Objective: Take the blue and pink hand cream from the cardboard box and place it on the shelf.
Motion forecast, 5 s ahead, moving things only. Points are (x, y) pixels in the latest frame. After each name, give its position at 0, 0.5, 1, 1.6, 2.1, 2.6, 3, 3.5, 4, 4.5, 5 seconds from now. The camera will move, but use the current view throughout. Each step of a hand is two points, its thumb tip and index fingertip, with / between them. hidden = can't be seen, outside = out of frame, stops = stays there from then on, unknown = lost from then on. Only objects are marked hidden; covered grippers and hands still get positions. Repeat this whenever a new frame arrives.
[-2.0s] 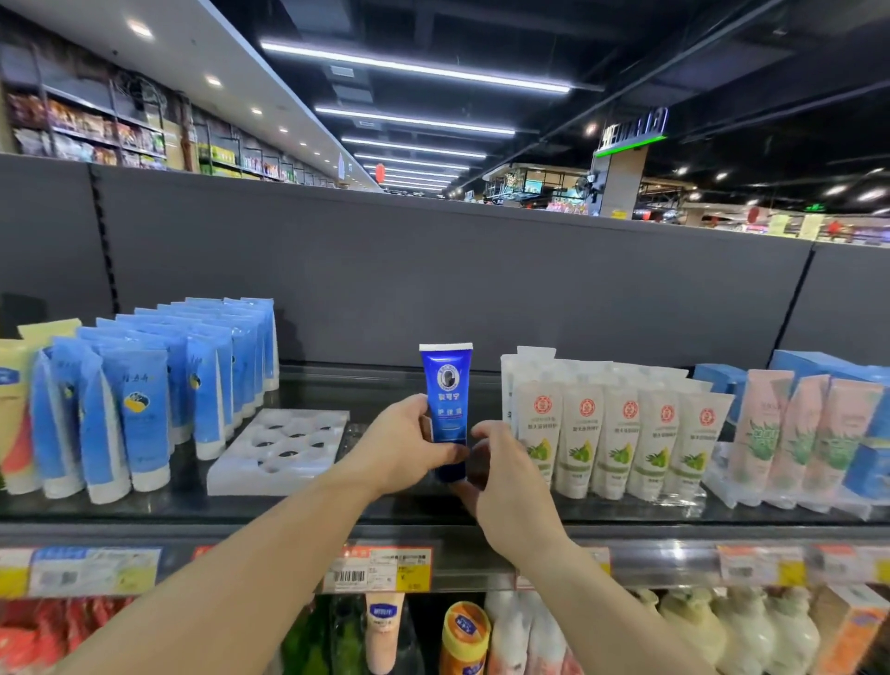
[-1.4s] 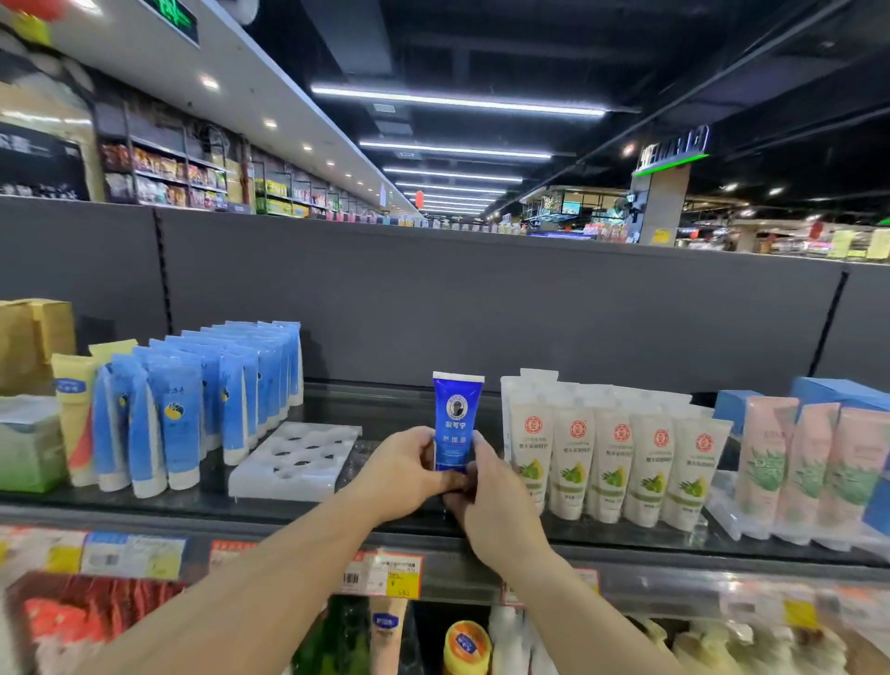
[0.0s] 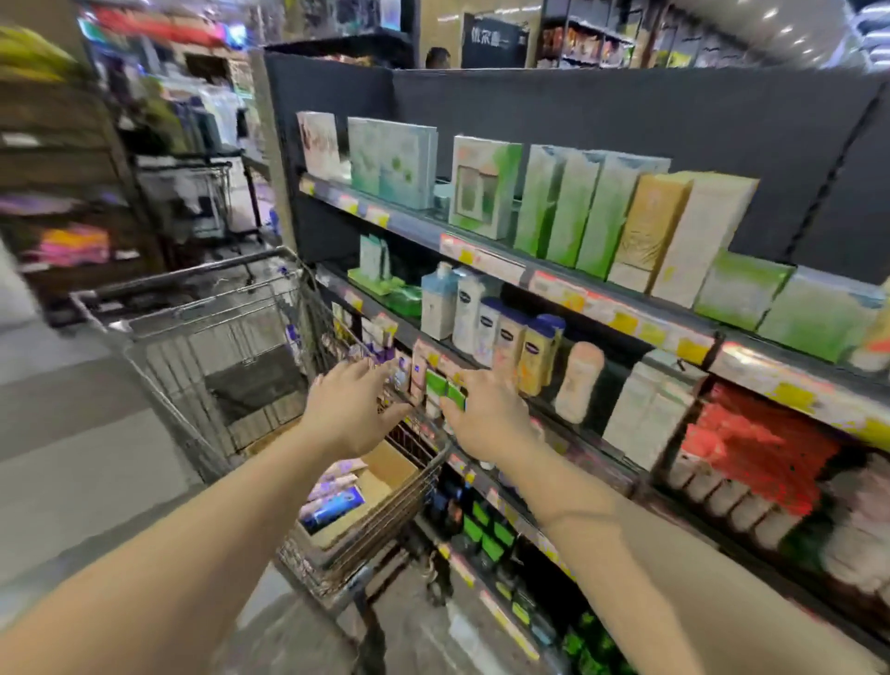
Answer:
dark blue hand cream tube: (334, 508) (334, 508) (334, 508) (334, 508) (335, 507) (356, 489) (365, 456) (462, 376) outside outside outside
pink hand cream tube with purple label: hidden hidden (336, 459) (336, 459) (336, 459) (337, 464) (339, 442) (424, 331) (776, 472) outside outside
left hand: (412, 400)/(388, 364) (348, 400)/(337, 383) (313, 411)/(312, 402) (313, 462)/(313, 458) (322, 461)/(321, 459) (332, 473)/(324, 473) (318, 465)/(320, 462) (412, 366)/(418, 370) (787, 530)/(789, 522) outside outside
right hand: (444, 395)/(459, 374) (395, 382)/(410, 373) (359, 415)/(369, 420) (319, 512)/(339, 525) (318, 505)/(326, 518) (338, 491)/(352, 498) (345, 459)/(362, 463) (430, 386)/(446, 384) (820, 588)/(875, 607) outside outside

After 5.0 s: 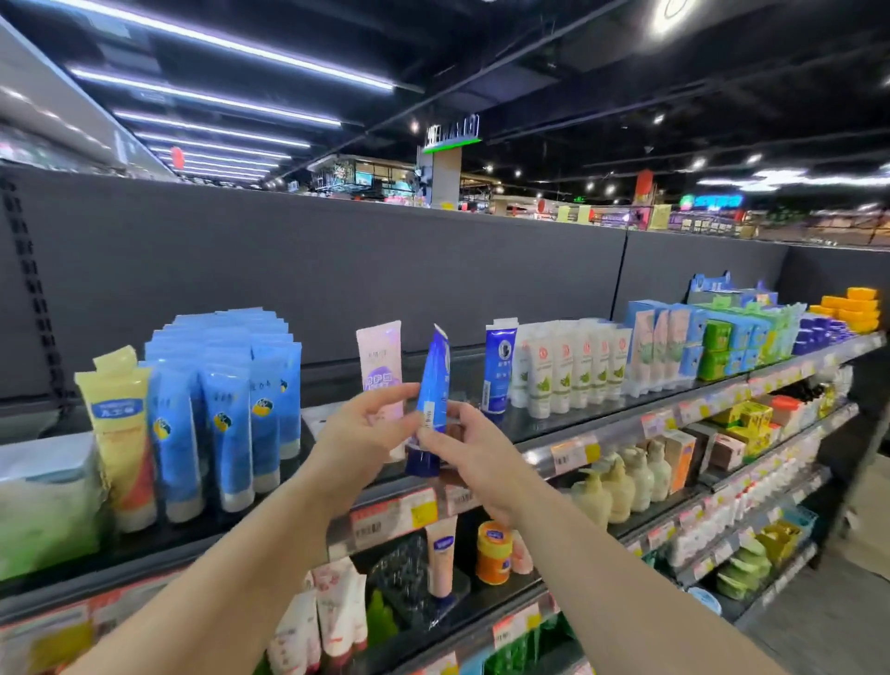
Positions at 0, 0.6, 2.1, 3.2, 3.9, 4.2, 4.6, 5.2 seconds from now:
dark blue hand cream tube: (432, 397) (450, 364) (444, 368) (450, 374) (455, 370) (463, 365) stops
pink hand cream tube with purple label: (382, 383) (394, 380) (372, 377) (395, 379) (383, 393) (385, 380) (384, 366) (322, 356)
left hand: (420, 409)/(428, 384) (428, 406)/(403, 376) (404, 380)/(378, 368) (430, 383)/(404, 369) (413, 394)/(397, 381) (400, 375)/(390, 370) (374, 368)/(375, 367) (374, 458)/(354, 414)
right hand: (415, 430)/(421, 406) (437, 406)/(437, 378) (439, 405)/(446, 377) (445, 413)/(459, 390) (451, 406)/(462, 387) (410, 425)/(408, 392) (369, 405)/(373, 387) (311, 393)/(321, 375)

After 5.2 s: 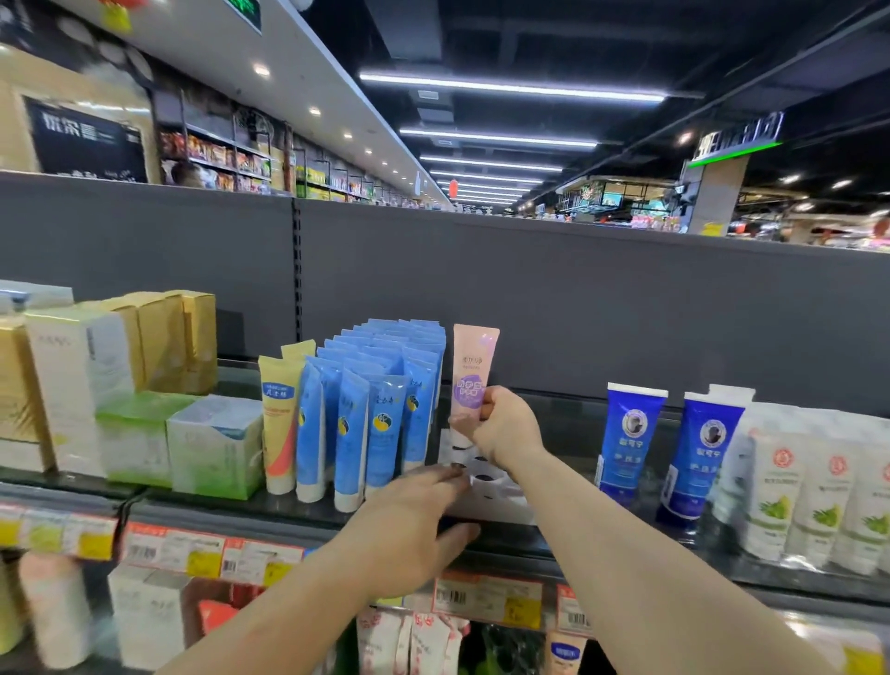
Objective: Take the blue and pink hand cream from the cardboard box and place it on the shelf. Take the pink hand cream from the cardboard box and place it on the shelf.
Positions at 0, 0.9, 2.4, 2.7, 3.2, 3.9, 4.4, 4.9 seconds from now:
left hand: (479, 518)/(477, 458) (485, 499)/(465, 451) outside outside outside outside outside outside
right hand: (450, 419)/(464, 403) (470, 421)/(480, 415) outside outside outside outside outside outside

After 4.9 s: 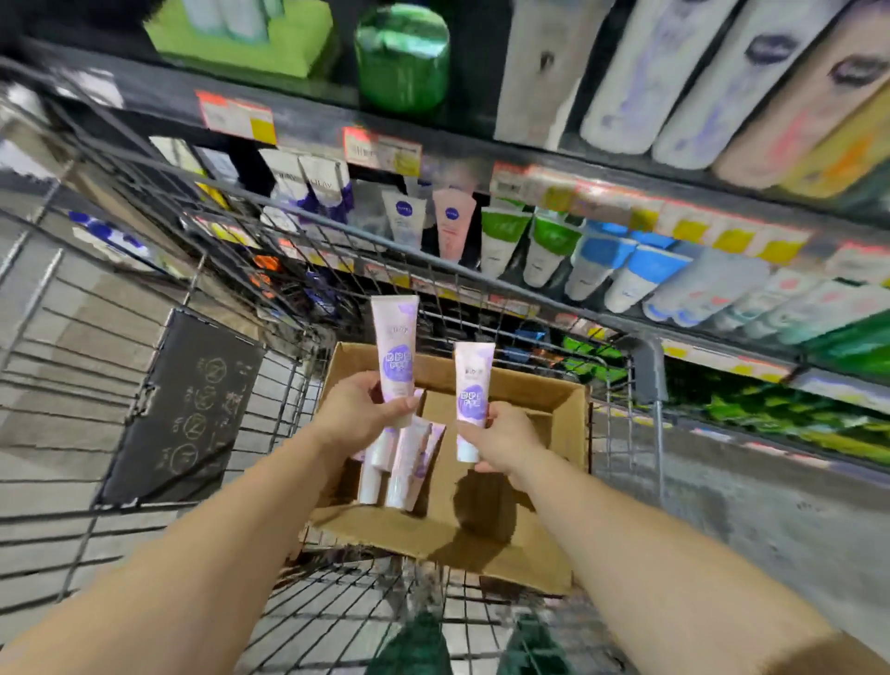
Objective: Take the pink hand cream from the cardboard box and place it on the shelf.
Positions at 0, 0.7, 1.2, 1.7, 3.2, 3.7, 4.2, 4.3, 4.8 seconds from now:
pink hand cream tube with purple label: (471, 398) outside hidden hidden hidden hidden hidden hidden hidden
pink hand cream tube with purple label: (396, 360) outside hidden hidden hidden hidden hidden hidden hidden
left hand: (417, 400)/(407, 397) outside unknown
right hand: (454, 421)/(471, 412) outside unknown

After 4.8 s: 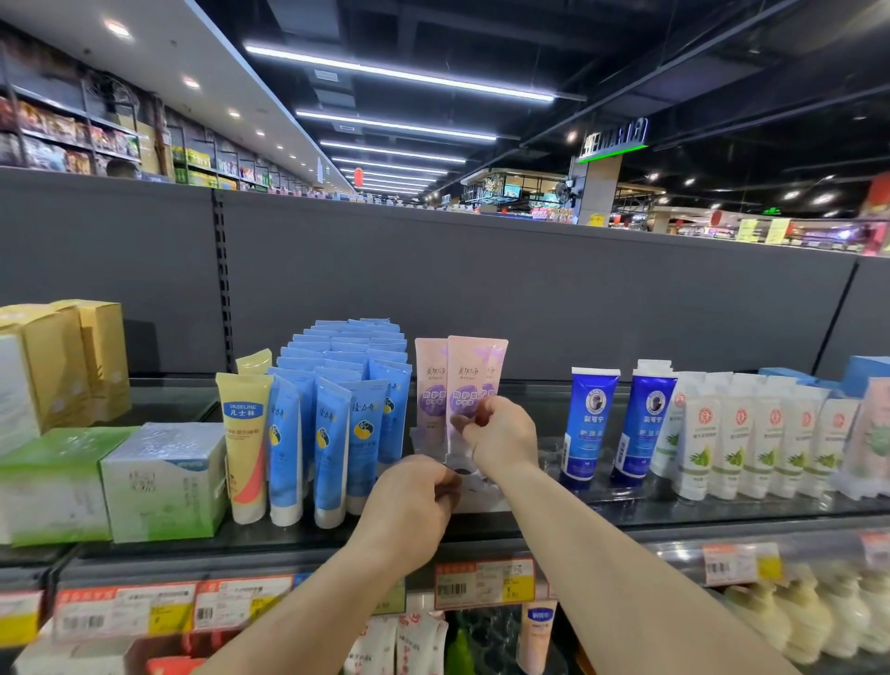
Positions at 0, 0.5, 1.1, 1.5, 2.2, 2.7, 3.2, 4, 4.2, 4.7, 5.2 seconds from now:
left hand: (456, 486)/(470, 471) (454, 486)/(468, 471) (444, 513)/(436, 507) outside unknown
right hand: (459, 416)/(468, 410) (459, 425)/(477, 412) (447, 453)/(459, 450) outside unknown

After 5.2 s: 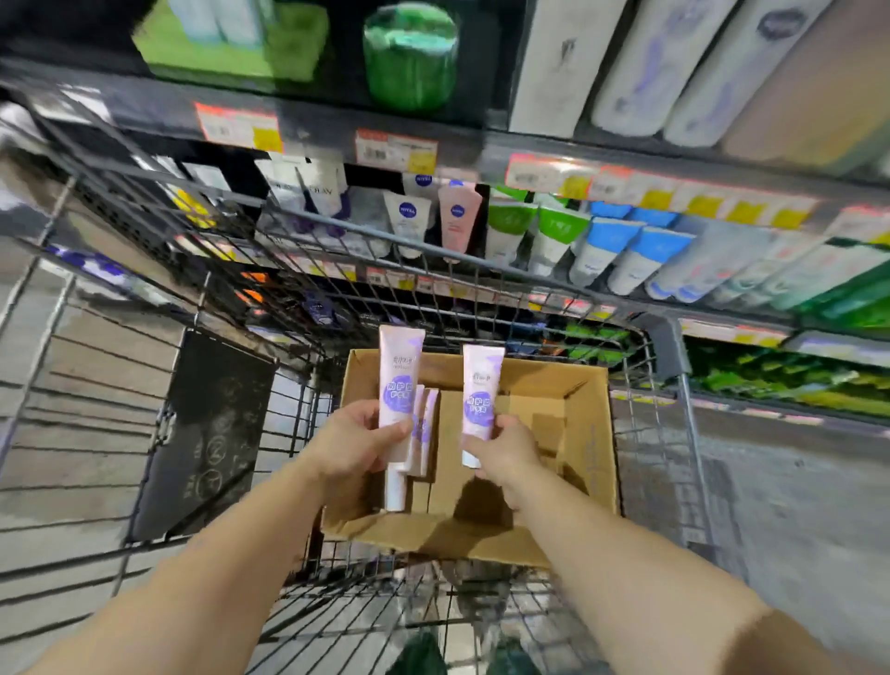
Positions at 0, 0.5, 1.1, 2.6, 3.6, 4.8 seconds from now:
pink hand cream tube with purple label: (478, 405) outside hidden outside hidden outside
pink hand cream tube with purple label: (398, 392) (793, 293) hidden outside hidden outside
left hand: (414, 423)/(413, 426) (857, 378)/(820, 365) unknown
right hand: (456, 436)/(476, 423) (861, 371)/(867, 354) unknown

